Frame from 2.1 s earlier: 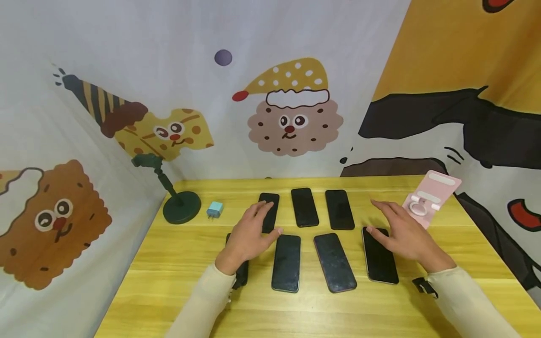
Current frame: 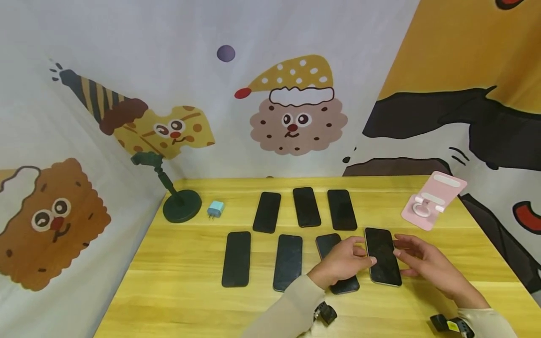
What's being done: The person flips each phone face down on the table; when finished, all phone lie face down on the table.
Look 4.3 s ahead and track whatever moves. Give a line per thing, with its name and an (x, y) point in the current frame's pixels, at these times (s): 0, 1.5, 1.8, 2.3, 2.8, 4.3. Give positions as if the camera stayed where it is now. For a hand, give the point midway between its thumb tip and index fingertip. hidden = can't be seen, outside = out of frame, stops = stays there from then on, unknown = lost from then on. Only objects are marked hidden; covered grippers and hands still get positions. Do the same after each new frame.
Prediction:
white smartphone: (383, 256) (385, 256) (393, 255) (397, 255) (394, 249) (386, 259)
left hand: (374, 251) (386, 249) (391, 249) (385, 250) (388, 250) (381, 260)
right hand: (397, 245) (382, 239) (387, 239) (402, 240) (403, 237) (397, 250)

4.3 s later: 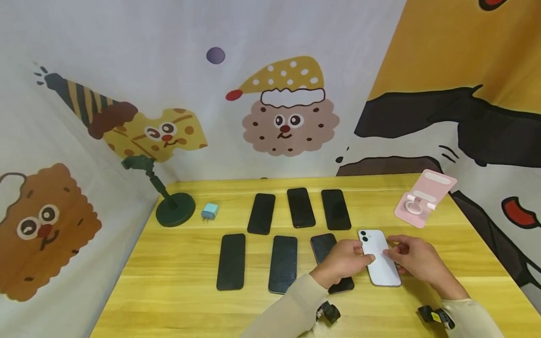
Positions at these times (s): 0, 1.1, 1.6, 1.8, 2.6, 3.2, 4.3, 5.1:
left hand: (375, 258) (324, 246) (319, 253) (319, 252) (321, 248) (317, 250) (338, 251) (330, 252)
right hand: (390, 248) (341, 238) (336, 246) (338, 247) (333, 252) (333, 253) (334, 245) (345, 243)

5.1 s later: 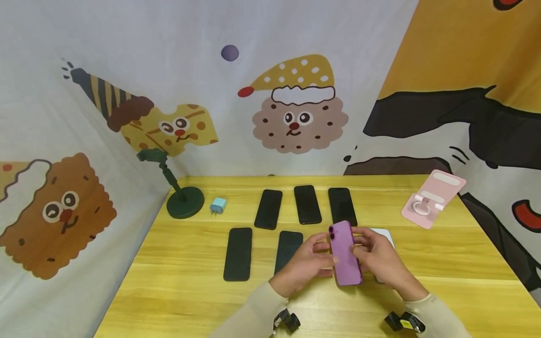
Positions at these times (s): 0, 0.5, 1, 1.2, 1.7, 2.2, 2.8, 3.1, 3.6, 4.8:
left hand: (335, 248) (335, 245) (336, 246) (335, 245) (337, 248) (336, 251) (321, 244) (306, 243) (282, 243) (278, 240)
right hand: (351, 239) (353, 237) (351, 242) (350, 244) (351, 247) (351, 247) (342, 241) (327, 237) (307, 238) (300, 244)

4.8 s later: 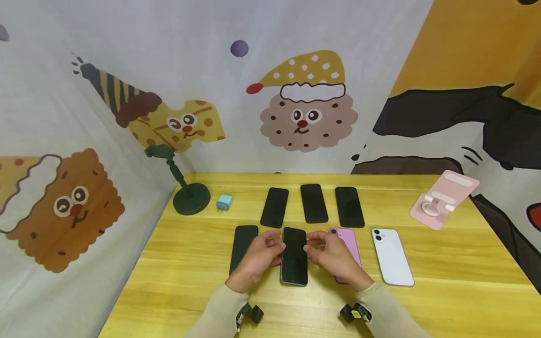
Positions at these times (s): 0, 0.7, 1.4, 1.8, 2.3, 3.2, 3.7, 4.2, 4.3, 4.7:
teal smartphone: (294, 256) (294, 255) (296, 253) (302, 252) (305, 246) (302, 249) (302, 252) stops
left hand: (285, 239) (286, 244) (297, 240) (304, 244) (296, 240) (294, 241) stops
right hand: (306, 243) (301, 243) (299, 238) (299, 238) (310, 232) (312, 237) (313, 243) (312, 247) stops

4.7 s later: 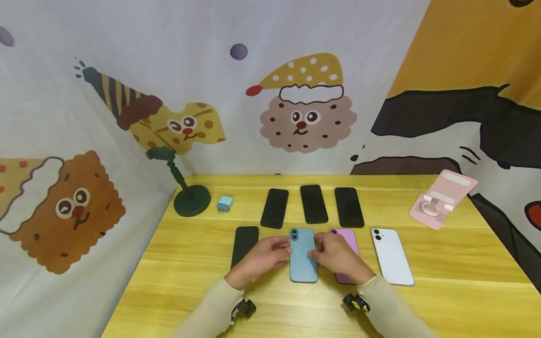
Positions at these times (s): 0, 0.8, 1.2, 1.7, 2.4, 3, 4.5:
black smartphone: (244, 252) (244, 252) (244, 252) (244, 252) (245, 251) (247, 248) (262, 248)
left hand: (293, 245) (260, 234) (239, 236) (233, 238) (233, 236) (241, 234) (254, 235)
right hand: (312, 249) (293, 231) (278, 231) (261, 237) (256, 242) (256, 240) (266, 233)

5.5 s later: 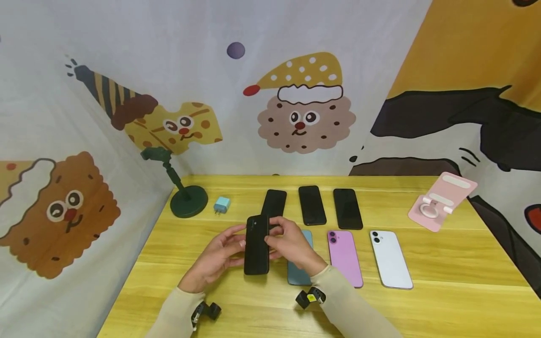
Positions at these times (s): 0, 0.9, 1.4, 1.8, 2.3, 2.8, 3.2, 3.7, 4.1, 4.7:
left hand: (248, 235) (247, 238) (247, 241) (245, 239) (255, 229) (279, 219) (302, 214) (333, 212) (346, 212) (344, 208)
right hand: (266, 231) (267, 239) (267, 240) (267, 243) (279, 231) (307, 221) (331, 213) (352, 205) (360, 205) (360, 206)

